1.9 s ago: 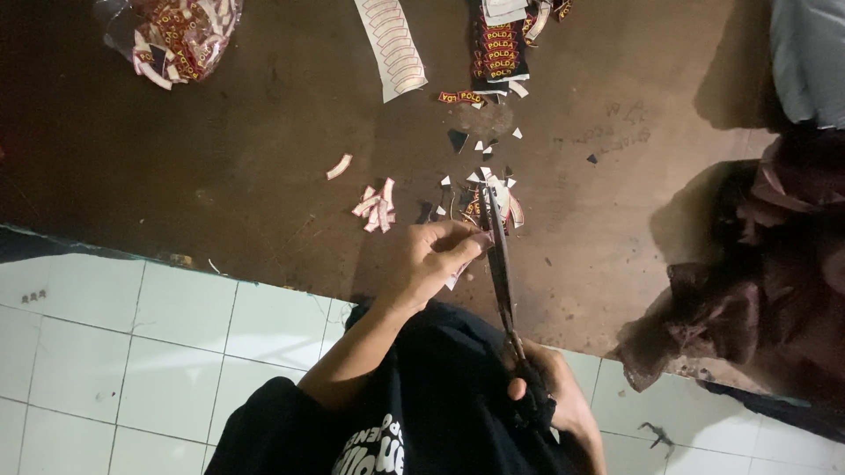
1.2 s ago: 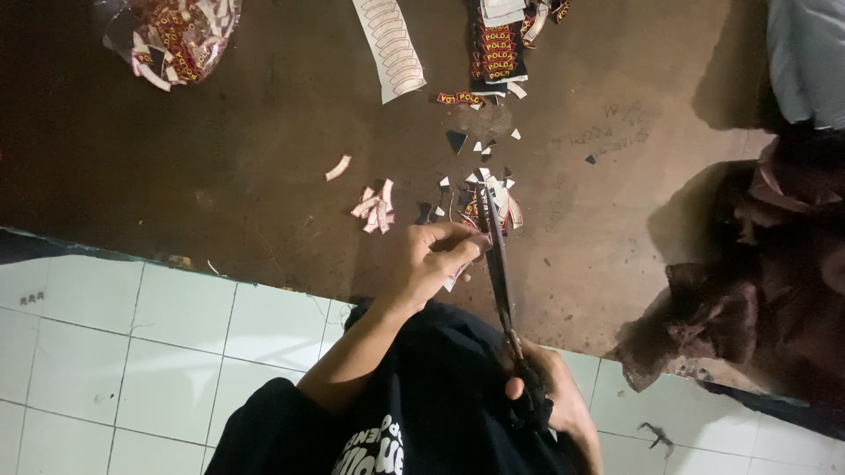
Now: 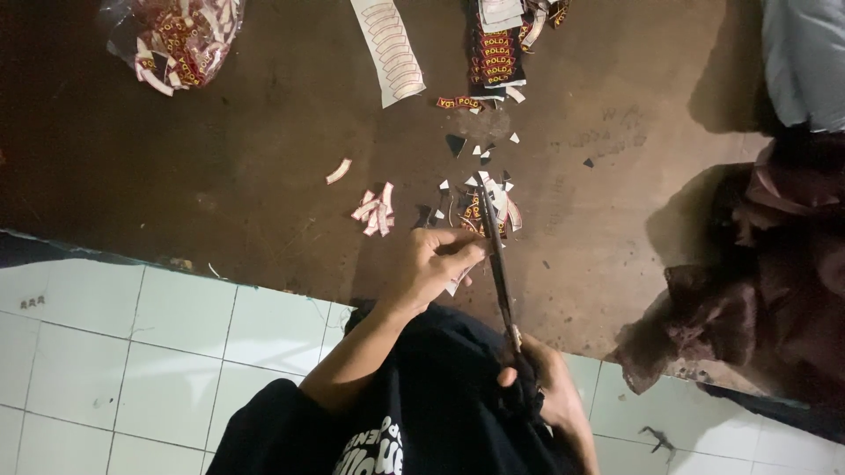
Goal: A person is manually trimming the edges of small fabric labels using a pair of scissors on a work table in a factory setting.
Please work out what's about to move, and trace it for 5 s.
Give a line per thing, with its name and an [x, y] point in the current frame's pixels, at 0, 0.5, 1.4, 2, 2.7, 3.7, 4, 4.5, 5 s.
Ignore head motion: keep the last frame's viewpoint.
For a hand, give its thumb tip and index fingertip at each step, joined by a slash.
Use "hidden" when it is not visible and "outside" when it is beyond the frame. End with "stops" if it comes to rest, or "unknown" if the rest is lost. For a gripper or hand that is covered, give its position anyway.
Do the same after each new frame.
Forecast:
small curved fabric label: [469, 267] [480, 259] [462, 227] [462, 229] [462, 230] [463, 230] [470, 222] [460, 204] [477, 217]
left hand: [483, 248]/[492, 240] [482, 257]/[492, 230] [474, 237]/[453, 219] [475, 242]/[440, 231] [471, 245]/[437, 235] [474, 243]/[438, 236] [478, 238]/[454, 222] [464, 228]/[460, 202] [466, 240]/[459, 203]
right hand: [503, 368]/[508, 371] [505, 349]/[511, 361] [508, 382]/[514, 381] [500, 375]/[512, 374] [502, 378]/[505, 372] [493, 367]/[510, 370] [492, 361]/[510, 367] [517, 370]/[513, 366] [516, 387]/[511, 380]

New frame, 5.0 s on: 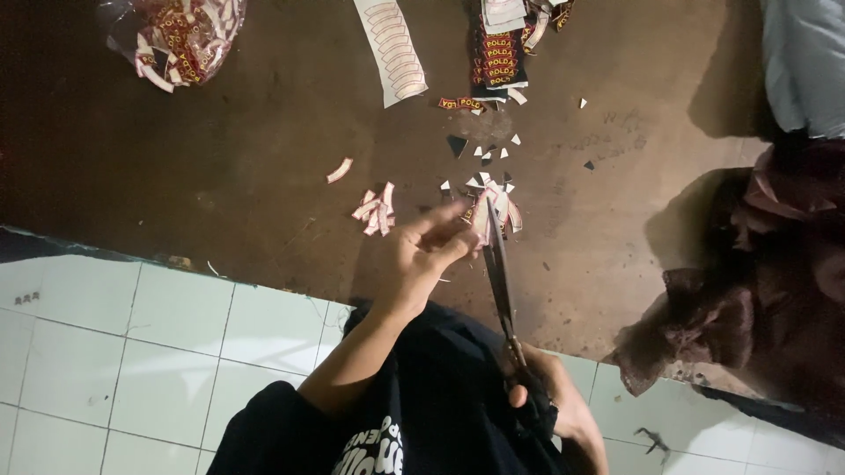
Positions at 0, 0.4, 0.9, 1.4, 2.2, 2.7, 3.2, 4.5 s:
small curved fabric label: [481, 220] [482, 230] [481, 230] [488, 249] [492, 245] [494, 253] [494, 256] [503, 265]
left hand: [470, 243]/[463, 206] [477, 239]/[461, 202] [478, 238]/[460, 202] [485, 250]/[467, 225] [486, 237]/[489, 224] [491, 252]/[496, 246] [495, 250]/[505, 244] [496, 244]/[506, 241]
right hand: [518, 390]/[512, 382] [504, 379]/[511, 378] [496, 370]/[511, 372] [500, 370]/[497, 356] [498, 362]/[518, 366] [504, 367]/[521, 368] [497, 363]/[518, 362] [501, 358]/[521, 364]

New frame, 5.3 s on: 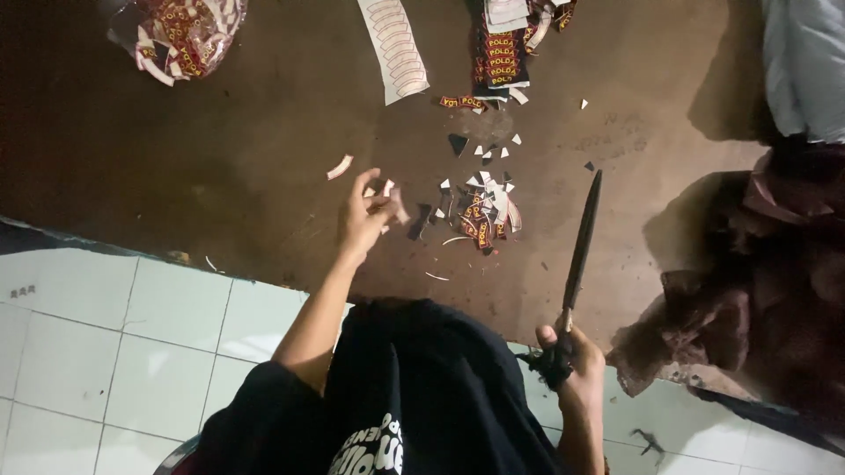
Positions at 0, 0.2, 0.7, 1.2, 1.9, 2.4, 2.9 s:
large black scissors: [569, 306] [557, 310] [553, 314] [550, 318] [526, 314] [562, 285] [639, 260]
small curved fabric label: [397, 205] [373, 210] [380, 214] [380, 214] [380, 214] [380, 214] hidden
curved POLDA fabric label: [470, 228] [470, 228] [473, 226] [465, 216] [449, 222] [509, 273] [541, 282]
left hand: [400, 197]/[380, 174] [369, 199]/[357, 182] [470, 229]/[458, 224] [443, 216]/[441, 201] [432, 209]/[449, 230] [489, 276]/[495, 252] [394, 210]/[368, 142]
right hand: [547, 323]/[550, 351] [533, 327]/[537, 348] [529, 332]/[540, 361] [528, 333]/[522, 352] [508, 333]/[507, 350] [523, 331]/[532, 327] [554, 281]/[570, 287]

